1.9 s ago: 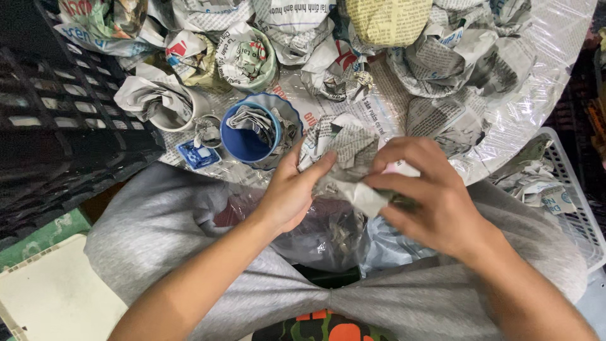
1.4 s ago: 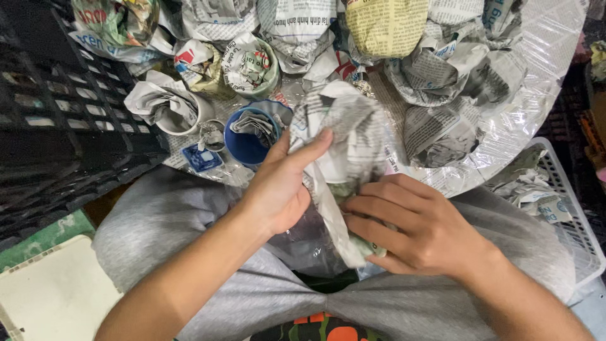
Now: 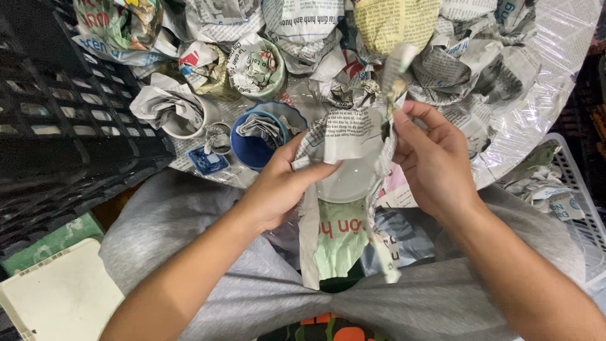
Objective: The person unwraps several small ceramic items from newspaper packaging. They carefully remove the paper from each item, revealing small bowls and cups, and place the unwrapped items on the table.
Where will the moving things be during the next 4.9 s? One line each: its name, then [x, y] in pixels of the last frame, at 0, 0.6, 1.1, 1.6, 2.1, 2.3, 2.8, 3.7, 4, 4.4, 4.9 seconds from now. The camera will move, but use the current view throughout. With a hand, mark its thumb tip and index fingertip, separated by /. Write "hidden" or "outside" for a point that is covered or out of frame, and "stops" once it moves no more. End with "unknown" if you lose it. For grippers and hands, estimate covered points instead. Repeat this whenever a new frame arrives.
small white ceramic saucer: [348, 175] [340, 179] [351, 188] [352, 187] [352, 168] [355, 167] [354, 166] [384, 160] [414, 143] [465, 102] [416, 150]
green-printed newspaper sheet: [347, 180] [352, 185] [355, 190] [360, 191] [360, 196] [364, 201] [373, 216] [389, 207] [395, 194] [417, 199] [384, 227]
left hand: [334, 167]/[338, 133] [324, 144]/[336, 135] [348, 179]/[336, 127] [350, 188]/[339, 123] [304, 135]/[332, 145] [313, 143]/[335, 138] [333, 167]/[338, 142] [333, 164]/[344, 142] [333, 183]/[347, 149] [324, 228]/[364, 190] [352, 209]/[346, 185]
right hand: [405, 118]/[398, 112] [372, 164]/[363, 149] [381, 165]/[371, 152] [389, 165]/[376, 155] [380, 163]/[375, 161] [386, 159]/[378, 150] [412, 162]/[415, 108] [431, 155]/[410, 140] [443, 130]/[438, 133] [481, 106]/[470, 105] [436, 139]/[426, 136]

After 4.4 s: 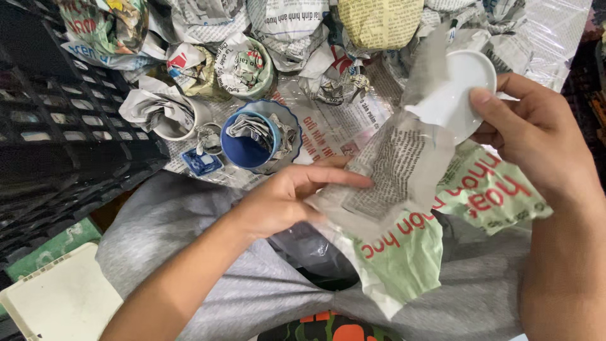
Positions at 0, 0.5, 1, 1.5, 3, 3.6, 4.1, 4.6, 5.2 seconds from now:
small white ceramic saucer: [458, 95] [410, 144] [443, 98] [410, 213] [378, 174] [371, 136] [383, 128] stops
green-printed newspaper sheet: [412, 194] [379, 223] [363, 199] [352, 170] [371, 223] [344, 208] [351, 160] [345, 150] [350, 144]
left hand: [319, 226]/[359, 187] [347, 207]/[341, 182] [344, 201]/[356, 156] [348, 200]/[340, 127] [354, 217]/[350, 153] [324, 222]/[347, 145] [341, 188]/[343, 145] [350, 188]/[347, 133] [346, 186]/[340, 117]
right hand: [475, 98]/[464, 98] [430, 133]/[419, 130] [477, 85]/[459, 85] [406, 173]/[375, 169] [395, 150]/[384, 150] [392, 129]/[387, 136] [419, 128]/[429, 109] [380, 163]/[377, 150] [379, 170]/[370, 140]

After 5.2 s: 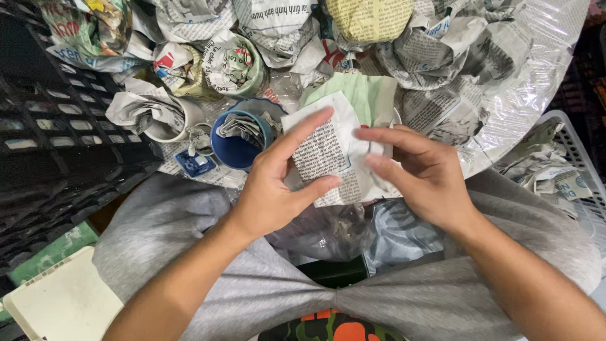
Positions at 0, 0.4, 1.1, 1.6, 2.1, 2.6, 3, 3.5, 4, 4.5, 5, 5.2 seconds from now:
small white ceramic saucer: [372, 122] [372, 122] [372, 122] [372, 122] [372, 122] [372, 122] [372, 122] [364, 129] [349, 133] [346, 132] [339, 136] [340, 135]
green-printed newspaper sheet: [339, 140] [344, 154] [345, 169] [352, 173] [350, 170] [346, 179] [355, 169] [336, 172] [344, 172] [384, 169] hidden hidden
left hand: [336, 183]/[326, 113] [335, 182]/[329, 137] [330, 169]/[333, 157] [340, 207]/[354, 189] [338, 197]/[342, 136] [333, 190]/[334, 172] [345, 177]/[348, 156] [321, 173]/[330, 169] [332, 171]/[329, 145] [360, 189]/[350, 158] [318, 193]/[347, 161] [318, 195]/[345, 157]
right hand: [370, 165]/[360, 135] [366, 173]/[360, 133] [367, 182]/[361, 134] [377, 154]/[370, 153] [348, 197]/[338, 144] [355, 195]/[344, 177] [369, 174]/[370, 154] [383, 131]/[383, 119] [371, 135]/[367, 127] [379, 185]/[373, 162] [561, 193]/[570, 188] [508, 221]/[512, 218]

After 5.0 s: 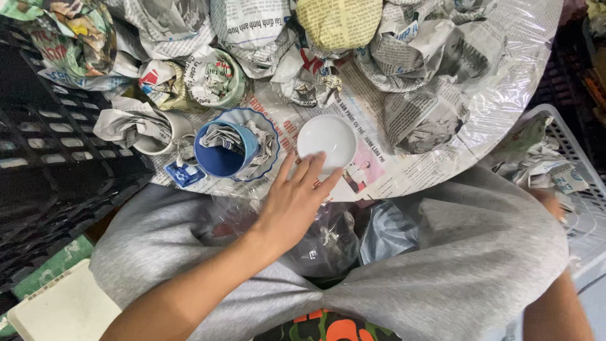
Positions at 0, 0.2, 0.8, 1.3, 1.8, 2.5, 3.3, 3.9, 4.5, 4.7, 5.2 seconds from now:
small white ceramic saucer: [327, 143] [327, 142] [315, 145] [301, 151] [289, 144] [289, 144] [289, 144] [289, 144] hidden hidden hidden
newspaper sheet with red letters and blue stripe: [308, 78] [308, 78] [308, 78] [308, 78] [308, 78] [311, 79] [305, 154] [311, 158] [310, 148] stops
left hand: [311, 198]/[337, 166] [310, 200]/[335, 162] [313, 190]/[322, 164] [305, 192]/[313, 171] [307, 186]/[313, 169] [333, 185]/[332, 171] [293, 142]/[306, 119] [331, 173]/[312, 129] [279, 123]/[307, 110] [266, 119]/[308, 114] [270, 124]/[302, 113]
right hand: [557, 190]/[566, 184] [507, 220]/[511, 217] [511, 187]/[511, 188] [492, 117]/[494, 98] [328, 115]/[318, 96] [330, 111]/[322, 99] [323, 211]/[319, 163] [328, 181]/[328, 156] [338, 166]/[343, 156] [336, 188]/[338, 180] [324, 212]/[341, 176]

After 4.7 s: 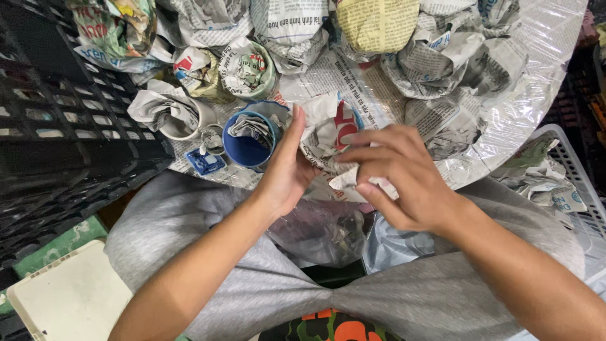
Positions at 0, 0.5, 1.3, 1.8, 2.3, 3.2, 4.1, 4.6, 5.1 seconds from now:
small tan ceramic cup with white inside: hidden hidden hidden hidden hidden [343, 162] [335, 151] [349, 164] [356, 172]
newspaper sheet with red letters and blue stripe: [333, 142] [337, 143] [333, 155] [333, 156] [334, 159] [351, 167] [369, 144] [377, 145] [351, 187]
left hand: [291, 112]/[330, 111] [294, 117]/[322, 111] [317, 128]/[325, 117] [320, 134]/[320, 115] [329, 141]/[326, 110] [324, 136]/[336, 119] [315, 138]/[330, 122] [336, 155]/[342, 140] [336, 153]/[347, 139]
right hand: [356, 185]/[360, 177] [343, 207]/[364, 173] [360, 207]/[348, 200] [345, 273]/[336, 208] [365, 163]/[366, 151] [370, 162]/[378, 140] [418, 107]/[403, 108] [409, 131]/[492, 71] [370, 161]/[372, 138]

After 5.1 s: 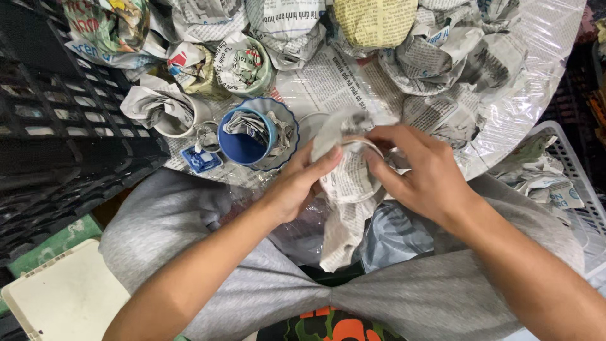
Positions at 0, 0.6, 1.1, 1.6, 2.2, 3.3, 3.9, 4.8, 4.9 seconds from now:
small tan ceramic cup with white inside: [354, 169] [358, 164] [365, 159] [369, 165] [387, 138] [329, 138] hidden hidden [337, 124]
newspaper sheet with red letters and blue stripe: [348, 185] [362, 162] [358, 138] [347, 125] [343, 187] [377, 254] [338, 175] [394, 161] [407, 178]
left hand: [334, 149]/[345, 136] [335, 148]/[348, 132] [326, 168]/[334, 121] [344, 191]/[345, 137] [342, 205]/[358, 178] [359, 282]/[359, 263] [344, 190]/[348, 156] [306, 161]/[325, 126] [307, 158]/[326, 137]
right hand: [368, 157]/[370, 135] [368, 156]/[368, 137] [372, 155]/[375, 136] [376, 149]/[381, 129] [405, 113]/[406, 108] [346, 126]/[351, 119] [372, 110]/[365, 101] [410, 154]/[420, 99] [427, 174]/[422, 129]

